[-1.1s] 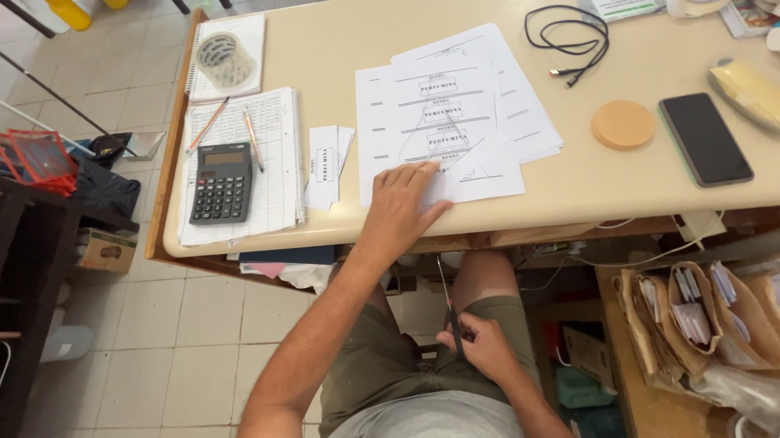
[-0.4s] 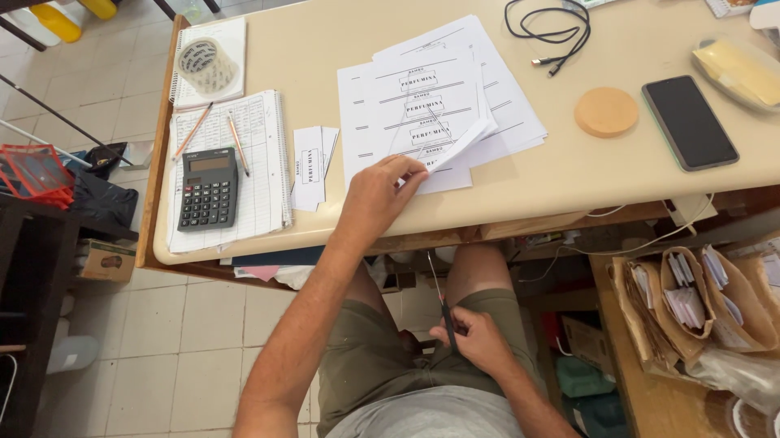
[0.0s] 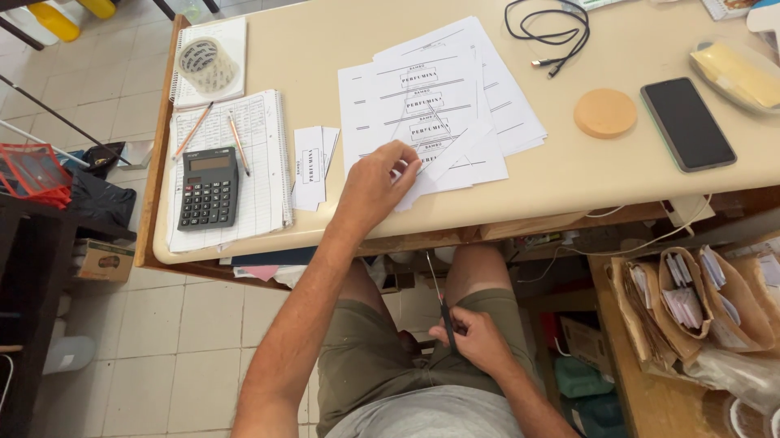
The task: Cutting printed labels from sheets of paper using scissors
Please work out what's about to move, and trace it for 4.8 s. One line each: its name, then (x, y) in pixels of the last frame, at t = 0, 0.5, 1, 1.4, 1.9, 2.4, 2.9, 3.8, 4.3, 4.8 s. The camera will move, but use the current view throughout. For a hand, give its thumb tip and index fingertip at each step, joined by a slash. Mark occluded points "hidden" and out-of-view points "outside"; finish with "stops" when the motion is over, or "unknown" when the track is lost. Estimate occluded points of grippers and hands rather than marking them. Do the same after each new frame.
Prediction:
left hand: (416, 164)/(413, 169) (470, 182)/(467, 163) (495, 179)/(488, 166) (493, 157)/(486, 160) (376, 86)/(361, 67) (382, 91)/(375, 63) (381, 93)/(372, 59) (380, 94)/(369, 67) (382, 94)/(365, 63) (382, 93)/(362, 59)

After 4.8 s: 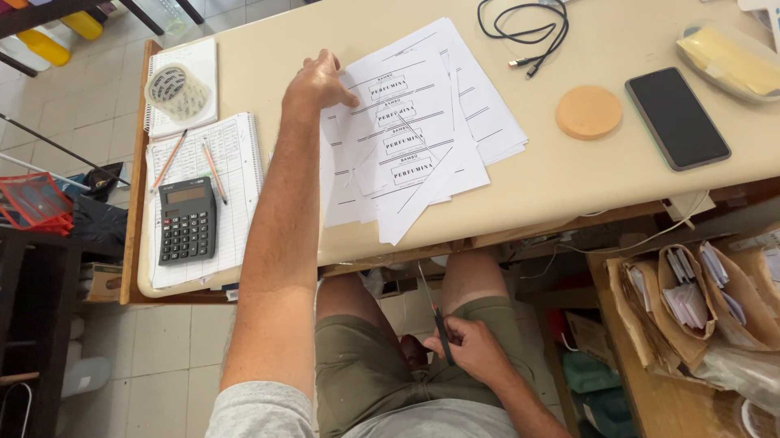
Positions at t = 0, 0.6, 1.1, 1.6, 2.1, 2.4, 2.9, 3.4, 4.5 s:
black-handled scissors: (439, 320) (438, 320) (436, 321) (453, 318) (504, 261) (480, 233) (468, 323) (438, 301) (438, 296)
printed Perfumina label sheet: (399, 130) (399, 130) (361, 86) (239, 54) (369, 221) (367, 233) (334, 207) (320, 219) (319, 221)
left hand: (358, 105)/(335, 71) (348, 102)/(330, 50) (290, 31)/(292, 32) (111, 101)/(93, 97) (275, 270)/(261, 262) (367, 276)/(377, 278) (361, 253)/(383, 264) (345, 263)/(372, 284) (345, 268)/(374, 287)
right hand: (427, 340)/(440, 350) (426, 340)/(442, 350) (424, 342)/(441, 349) (432, 340)/(436, 341) (439, 281)/(452, 277) (424, 266)/(442, 263) (450, 358)/(451, 355) (419, 335)/(425, 333) (421, 330)/(433, 335)

